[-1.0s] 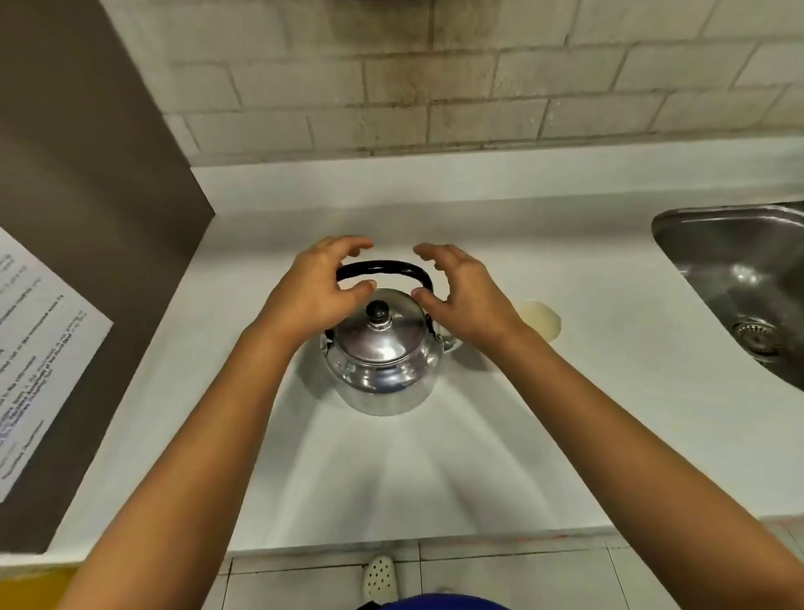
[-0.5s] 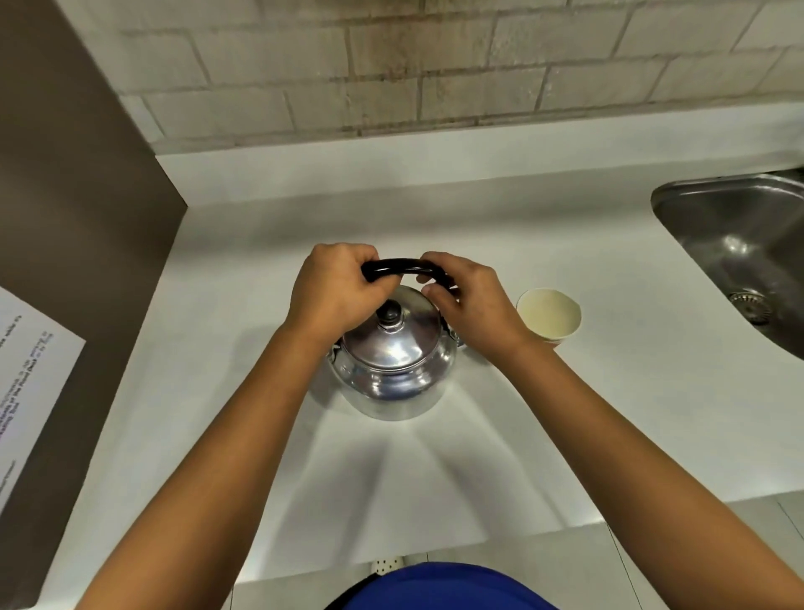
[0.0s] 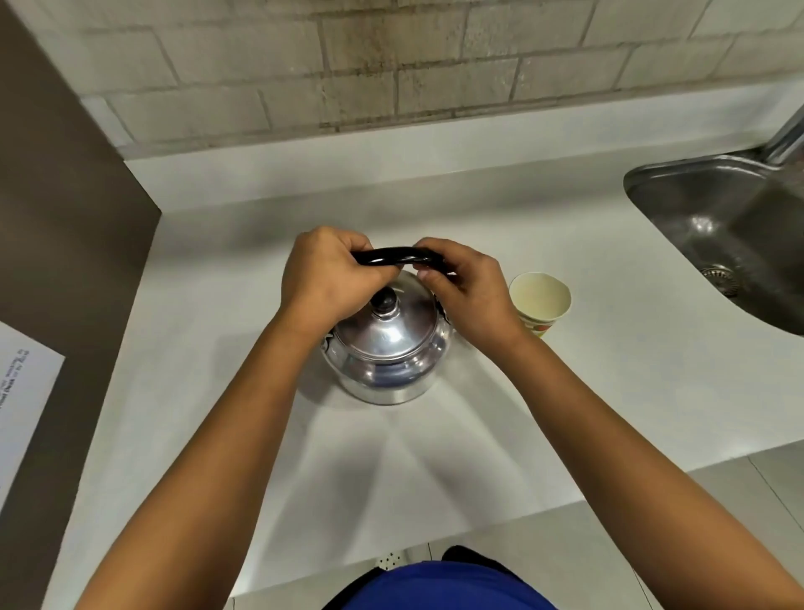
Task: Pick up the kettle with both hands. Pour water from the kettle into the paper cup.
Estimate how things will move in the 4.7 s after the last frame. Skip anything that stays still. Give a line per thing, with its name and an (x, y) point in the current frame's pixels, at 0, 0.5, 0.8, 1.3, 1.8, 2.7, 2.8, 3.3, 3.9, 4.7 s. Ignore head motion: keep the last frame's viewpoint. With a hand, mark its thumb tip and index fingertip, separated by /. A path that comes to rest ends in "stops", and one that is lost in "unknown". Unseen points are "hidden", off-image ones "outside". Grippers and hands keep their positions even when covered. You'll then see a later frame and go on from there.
silver kettle with black handle: (386, 335) (402, 310) (420, 306) (440, 290) (449, 284) (447, 280) (446, 279) stops
left hand: (399, 260)/(378, 280) (409, 228)/(386, 249) (441, 224)/(428, 240) (491, 216)/(487, 219) (502, 203)/(497, 201) (505, 201)/(499, 196) (504, 201)/(500, 196) (505, 199)/(499, 196) stops
right hand: (421, 270)/(409, 248) (427, 367)/(460, 307) (432, 367)/(473, 292) (441, 362)/(476, 291) (440, 357)/(471, 287) (441, 353)/(480, 285) (440, 352)/(477, 286) (435, 348)/(474, 285) (440, 348)/(469, 283) (433, 347)/(464, 286)

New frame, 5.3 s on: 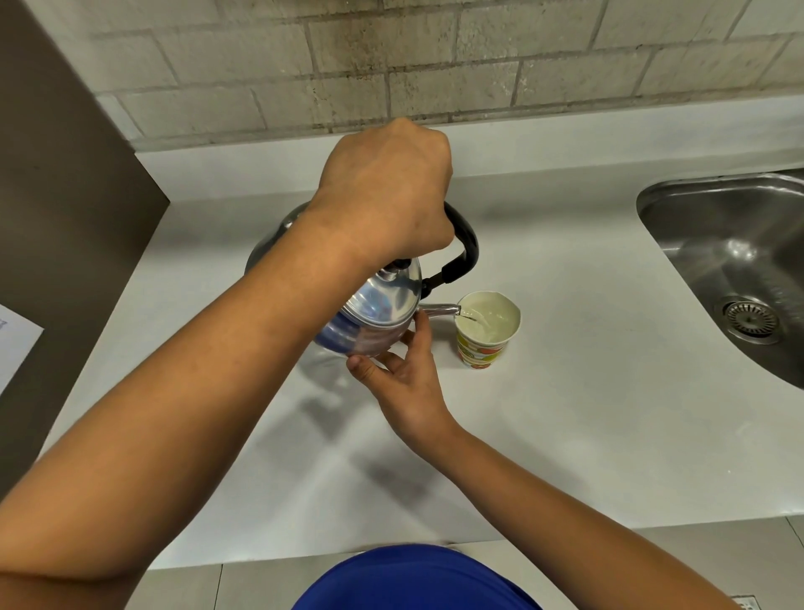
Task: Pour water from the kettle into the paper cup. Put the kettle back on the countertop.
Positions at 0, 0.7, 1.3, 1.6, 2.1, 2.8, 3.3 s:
silver kettle with black handle: (358, 289) (352, 298) (331, 316) (324, 320) (309, 337) (317, 348) (312, 351)
left hand: (421, 210)/(419, 206) (402, 218)/(397, 218) (348, 222)/(324, 240) (329, 225)/(301, 249) (311, 247)/(280, 272) (321, 273)/(297, 291) (311, 275)/(295, 289)
right hand: (347, 359)/(395, 299) (341, 367)/(403, 300) (371, 341)/(418, 280) (355, 247)/(353, 199) (332, 258)/(315, 231) (340, 280)/(326, 260) (340, 282)/(326, 262)

